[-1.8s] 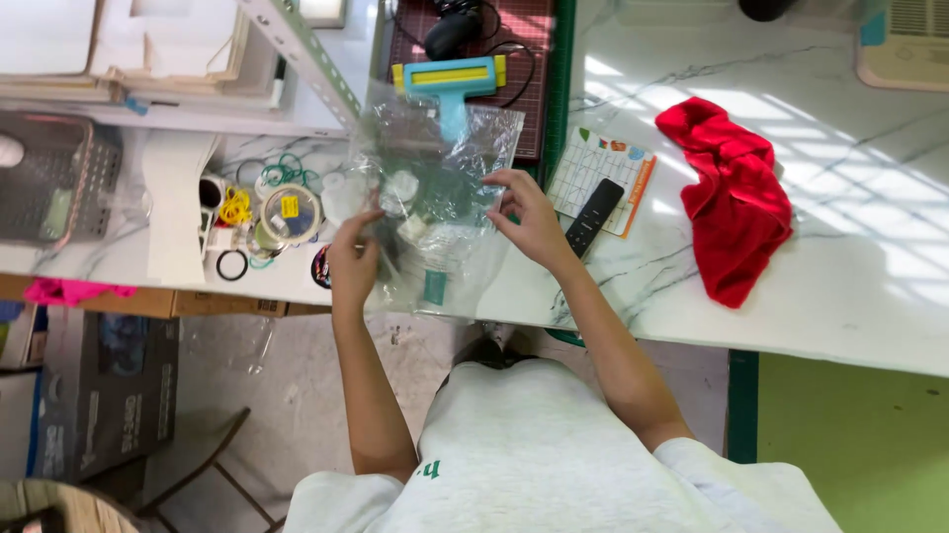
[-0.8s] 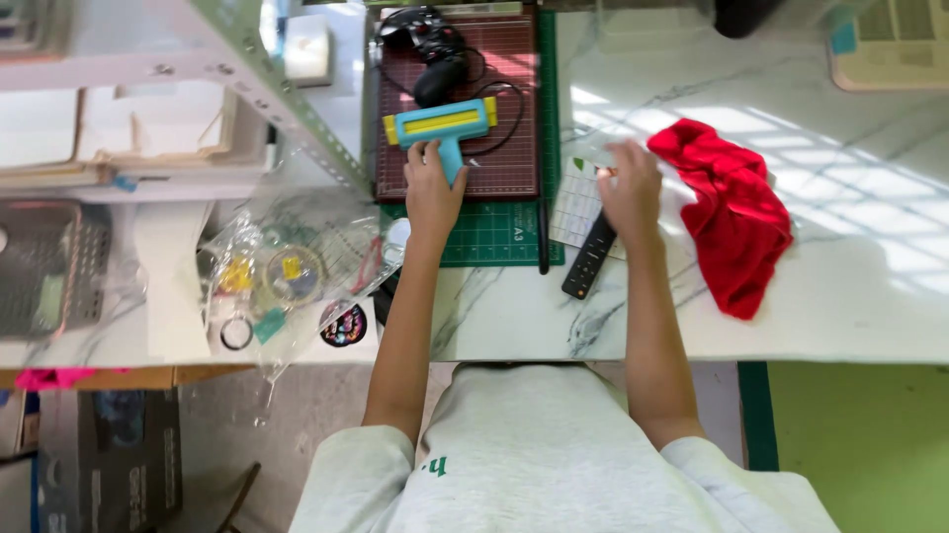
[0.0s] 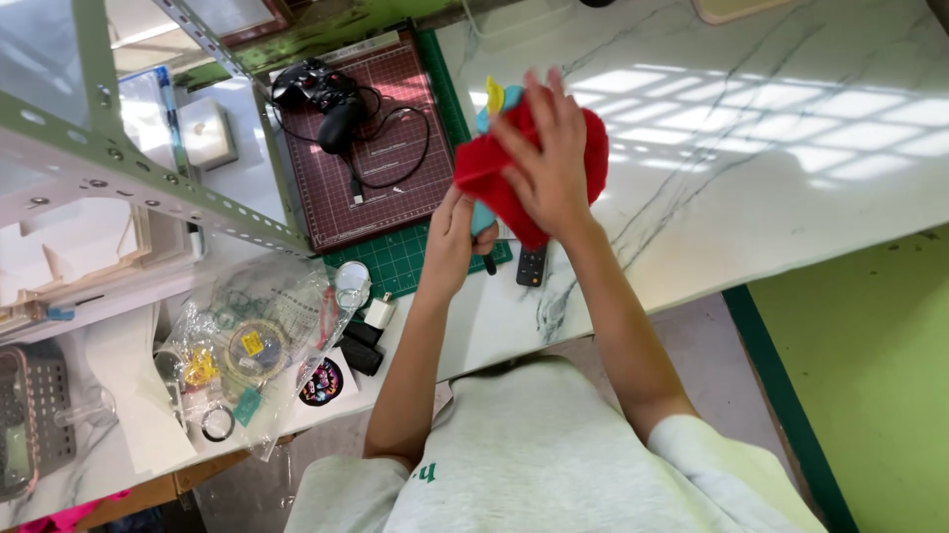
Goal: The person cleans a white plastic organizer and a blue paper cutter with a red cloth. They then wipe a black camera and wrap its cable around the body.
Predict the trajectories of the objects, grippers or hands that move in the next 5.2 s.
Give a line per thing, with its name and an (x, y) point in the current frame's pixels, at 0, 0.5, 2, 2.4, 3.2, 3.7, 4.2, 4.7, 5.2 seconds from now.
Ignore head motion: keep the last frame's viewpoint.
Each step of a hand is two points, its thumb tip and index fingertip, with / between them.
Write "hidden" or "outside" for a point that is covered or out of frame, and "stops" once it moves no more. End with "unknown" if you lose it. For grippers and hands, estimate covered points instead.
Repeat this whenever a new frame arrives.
blue and yellow paper crimper: (494, 133) (496, 164) (618, 239) (569, 276) (538, 195) (651, 128) (794, 85) (794, 19) outside
red cloth: (526, 166) (537, 191) (655, 219) (597, 209) (567, 212) (591, 222) stops
left hand: (466, 196)/(487, 174) (455, 210)/(486, 188) (593, 229)/(609, 230) (552, 218)/(592, 209) (518, 170)/(554, 140) (610, 103)/(628, 98) (780, 29)/(778, 45) outside outside
right hand: (503, 159)/(491, 116) (536, 191)/(523, 145) (681, 235)/(653, 233) (602, 265)/(601, 221) (588, 166)/(587, 149) (695, 157)/(714, 94) (839, 100)/(858, 60) (838, 29)/outside outside

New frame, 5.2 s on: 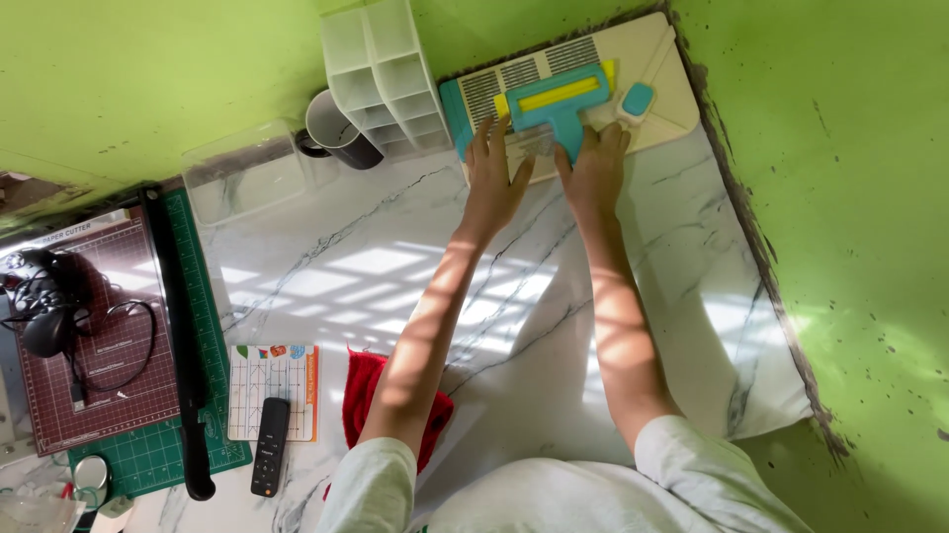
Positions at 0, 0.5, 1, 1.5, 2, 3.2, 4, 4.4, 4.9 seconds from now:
blue and yellow paper crimper: (559, 101) (571, 56) (564, 53) (549, 89) stops
red cloth: (389, 407) (389, 407) (389, 407) (389, 407) (389, 407) (430, 415) (347, 293) (361, 401) (271, 414)
black wired game controller: (47, 296) (47, 296) (47, 296) (47, 296) (47, 296) (175, 326) (323, 359) (326, 318) (298, 335)
left hand: (530, 162)/(504, 118) (546, 173)/(537, 144) (536, 180)/(535, 159) (364, 275)/(349, 256) (143, 402)/(129, 390) (26, 459)/(84, 427) (270, 475)/(256, 425) (303, 452)/(230, 428) (296, 437)/(253, 421)
right hand: (556, 149)/(578, 135) (563, 103)/(592, 77) (563, 99)/(587, 71) (365, 288)/(347, 246) (189, 442)/(148, 407) (391, 405)/(380, 380) (350, 280)/(347, 276) (342, 356)/(299, 343) (262, 414)/(264, 353)

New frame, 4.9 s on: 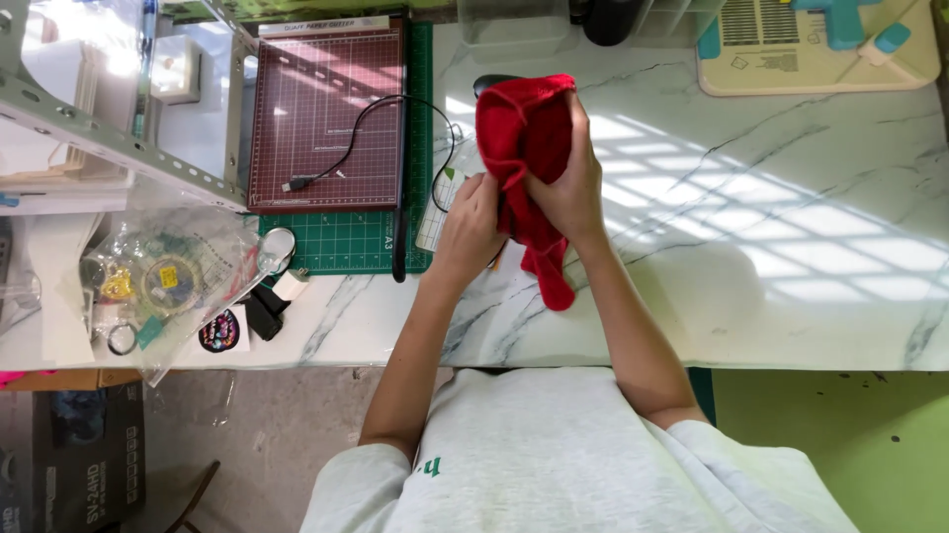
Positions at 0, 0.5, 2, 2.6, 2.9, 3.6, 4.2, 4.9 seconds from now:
red cloth: (529, 163) (525, 163) (525, 240) stops
black wired game controller: (501, 155) (480, 159) (397, 170) (384, 176) (359, 185) (398, 164) (368, 168) (358, 172)
left hand: (504, 218)/(502, 170) (498, 166)/(498, 148) (372, 169)/(398, 133) (364, 171)/(373, 133) (363, 162)/(365, 141) (360, 179)/(381, 131) (368, 160)/(371, 141) (338, 167)/(357, 151)
right hand: (516, 164)/(572, 91) (558, 146)/(555, 106) (494, 220)/(487, 229) (604, 135)/(576, 146) (586, 170)/(563, 184) (462, 216)/(466, 209) (561, 145)/(551, 147) (618, 128)/(606, 152)

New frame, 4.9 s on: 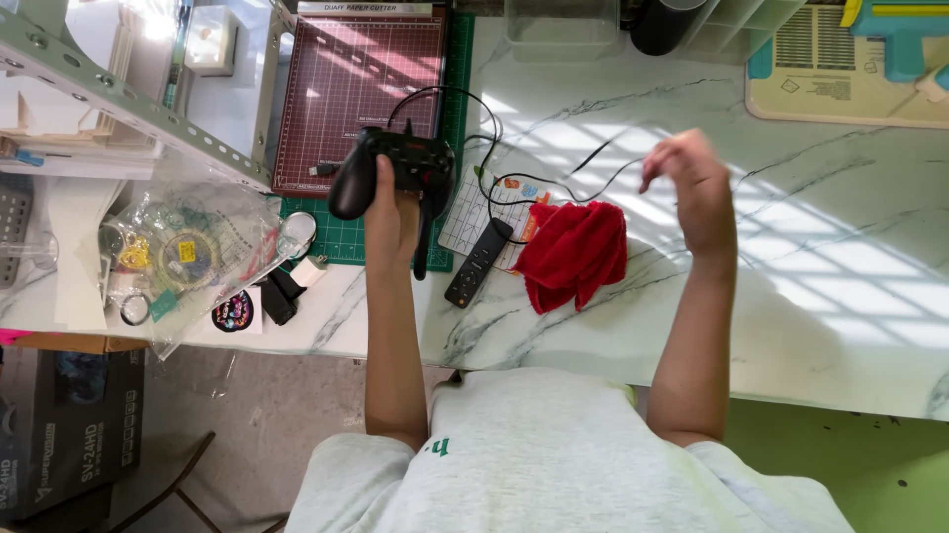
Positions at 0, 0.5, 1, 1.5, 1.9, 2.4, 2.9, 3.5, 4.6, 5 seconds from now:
red cloth: (572, 255) (572, 255) (572, 255) (572, 255) (580, 271) (595, 187) (780, 265) (849, 290) (717, 244) (618, 228)
black wired game controller: (396, 167) (435, 157) (419, 180) (425, 176) (446, 161) (550, 263) (658, 311) (674, 301) (608, 263) (566, 250)
left hand: (379, 161)/(398, 146) (399, 168)/(407, 122) (356, 174)/(399, 144) (382, 157)/(416, 138) (372, 155)/(409, 104) (491, 202)/(535, 191) (593, 244)/(611, 237) (593, 244)/(612, 232) (534, 221)/(569, 199) (480, 229)/(523, 179)
right hand: (671, 149)/(654, 171) (500, 201)/(516, 168) (497, 210)/(502, 201) (537, 253)/(523, 235) (591, 240)/(588, 219) (546, 223)/(551, 158) (611, 260)/(622, 196) (678, 291)/(730, 222) (582, 258)/(617, 220) (589, 235)/(610, 202)

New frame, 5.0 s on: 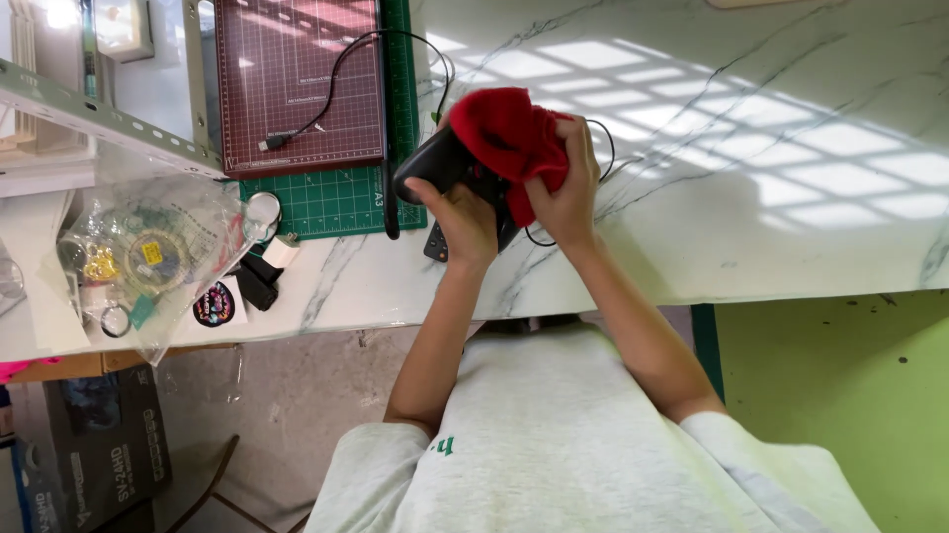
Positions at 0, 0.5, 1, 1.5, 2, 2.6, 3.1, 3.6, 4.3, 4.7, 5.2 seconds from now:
red cloth: (512, 141) (489, 228) (655, 178) (546, 184) (522, 211) (582, 150) (536, 177) (554, 173) (559, 181) (533, 172) (538, 165)
black wired game controller: (457, 175) (386, 140) (432, 167) (480, 202) (375, 178) (399, 199) (374, 189) stops
left hand: (411, 179)/(453, 118) (325, 138)/(366, 95) (398, 137)/(437, 130) (462, 168)/(483, 168) (328, 146)/(368, 144) (382, 157)/(407, 164) (501, 160)/(493, 110) (380, 99)/(394, 99) (442, 137)/(375, 82) (499, 223)/(503, 189) (241, 153)/(301, 185)
right hand: (534, 168)/(547, 126) (504, 252)/(523, 218) (670, 190)/(700, 166) (562, 196)/(570, 148) (533, 225)/(531, 212) (606, 140)/(601, 118) (549, 180)/(552, 165) (562, 177)/(574, 149) (585, 170)/(579, 135) (556, 163)/(558, 128) (550, 165)/(560, 134)

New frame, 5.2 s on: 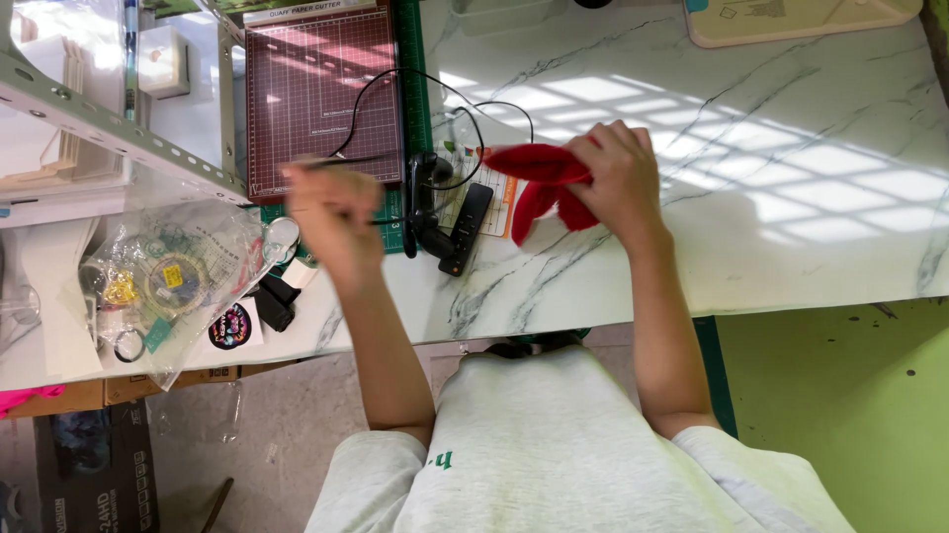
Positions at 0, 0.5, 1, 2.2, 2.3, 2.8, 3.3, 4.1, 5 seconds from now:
red cloth: (549, 182) (558, 178) (566, 169) (561, 180) (568, 181) (525, 185) (572, 183) (565, 187) (575, 206)
left hand: (281, 178)/(333, 207) (424, 166)/(409, 121) (333, 141)/(358, 159) (239, 167)/(260, 184) (230, 174)/(251, 189) (507, 182)/(507, 155) (351, 149)/(359, 155) (369, 155)/(353, 126) (456, 155)/(450, 147)
right hand: (557, 182)/(567, 154) (575, 169)/(583, 148) (584, 168)/(589, 144) (579, 168)/(584, 149) (593, 166)/(597, 147) (544, 192)/(549, 161) (595, 173)/(600, 154) (576, 186)/(580, 166) (584, 195)/(583, 181)

